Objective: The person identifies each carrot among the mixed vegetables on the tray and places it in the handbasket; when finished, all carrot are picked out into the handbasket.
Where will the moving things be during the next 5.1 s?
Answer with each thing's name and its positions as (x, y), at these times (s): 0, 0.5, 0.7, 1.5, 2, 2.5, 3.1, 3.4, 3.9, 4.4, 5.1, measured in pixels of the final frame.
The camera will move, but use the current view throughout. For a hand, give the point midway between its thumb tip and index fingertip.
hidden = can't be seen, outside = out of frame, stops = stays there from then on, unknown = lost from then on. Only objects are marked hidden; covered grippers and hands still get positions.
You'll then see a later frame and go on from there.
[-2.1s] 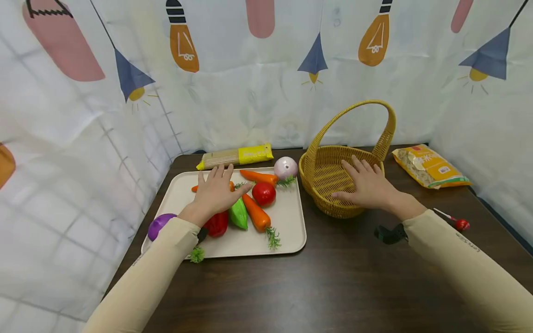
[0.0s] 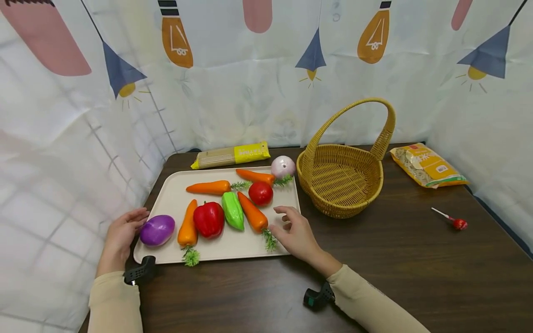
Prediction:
orange toy carrot with green leaves: (254, 214) (254, 214) (254, 212) (255, 209) (255, 204) (256, 193) (270, 180) (279, 178) (309, 181) (342, 180) (354, 172)
right hand: (263, 220) (251, 217) (248, 219) (251, 217) (255, 210) (259, 200) (278, 184) (290, 179) (319, 178) (353, 177) (365, 173)

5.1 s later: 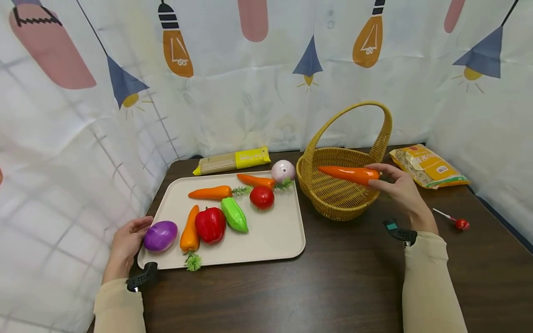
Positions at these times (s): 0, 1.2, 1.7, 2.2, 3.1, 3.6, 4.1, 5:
orange toy carrot with green leaves: (352, 175) (338, 169) (337, 167) (339, 165) (337, 175) stops
right hand: (363, 175) (345, 164) (344, 162) (349, 158) (352, 159) (335, 172) (312, 188) (269, 196)

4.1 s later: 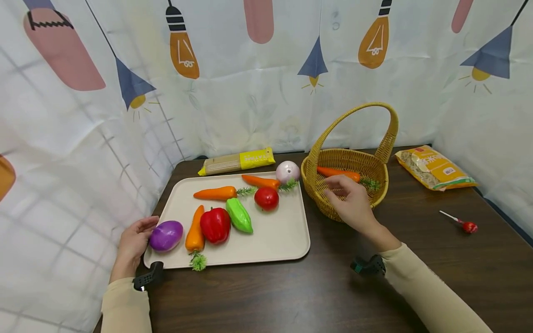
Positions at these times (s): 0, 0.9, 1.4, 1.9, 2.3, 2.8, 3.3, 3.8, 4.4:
right hand: (317, 189) (274, 196) (263, 181) (262, 174) (262, 172) (259, 174) (258, 181) (261, 187) (263, 187)

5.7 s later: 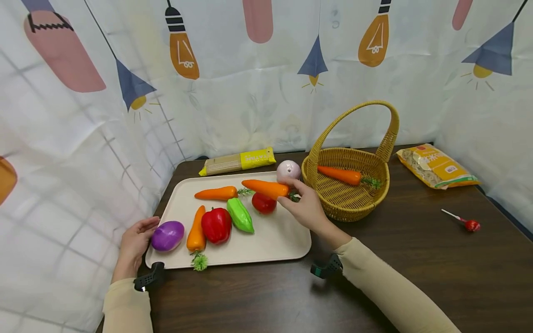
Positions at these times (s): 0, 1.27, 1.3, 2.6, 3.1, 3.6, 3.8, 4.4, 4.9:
orange toy carrot with green leaves: (269, 189) (301, 182) (302, 182) (354, 173) (355, 169) (342, 167) (341, 169) (338, 174) (330, 190)
right hand: (271, 190) (310, 181) (311, 181) (370, 170) (369, 169) (348, 167) (345, 169) (341, 171) (345, 168)

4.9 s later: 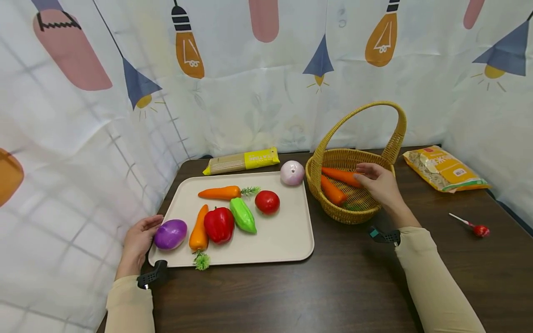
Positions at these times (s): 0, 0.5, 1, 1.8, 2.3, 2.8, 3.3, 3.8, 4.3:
round red tomato: (267, 202) (267, 202) (267, 202) (267, 202) (267, 202) (267, 202) (272, 196) (275, 195) (281, 194)
right hand: (350, 170) (349, 163) (305, 186) (257, 210) (232, 191) (225, 189) (223, 185) (224, 184) (230, 187)

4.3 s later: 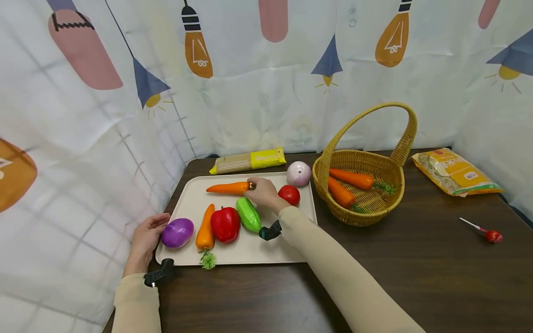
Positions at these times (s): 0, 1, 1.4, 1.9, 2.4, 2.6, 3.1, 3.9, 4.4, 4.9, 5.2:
orange toy carrot with green leaves: (231, 189) (240, 193) (243, 192) (242, 185) (244, 188) (249, 190) (263, 196) (300, 193) (326, 184) (354, 176) (365, 176)
round red tomato: (289, 195) (295, 196) (300, 197) stops
right hand: (237, 187) (242, 193) (244, 193) (245, 185) (249, 187) (254, 190) (269, 197) (309, 195) (337, 184) (366, 177) (378, 177)

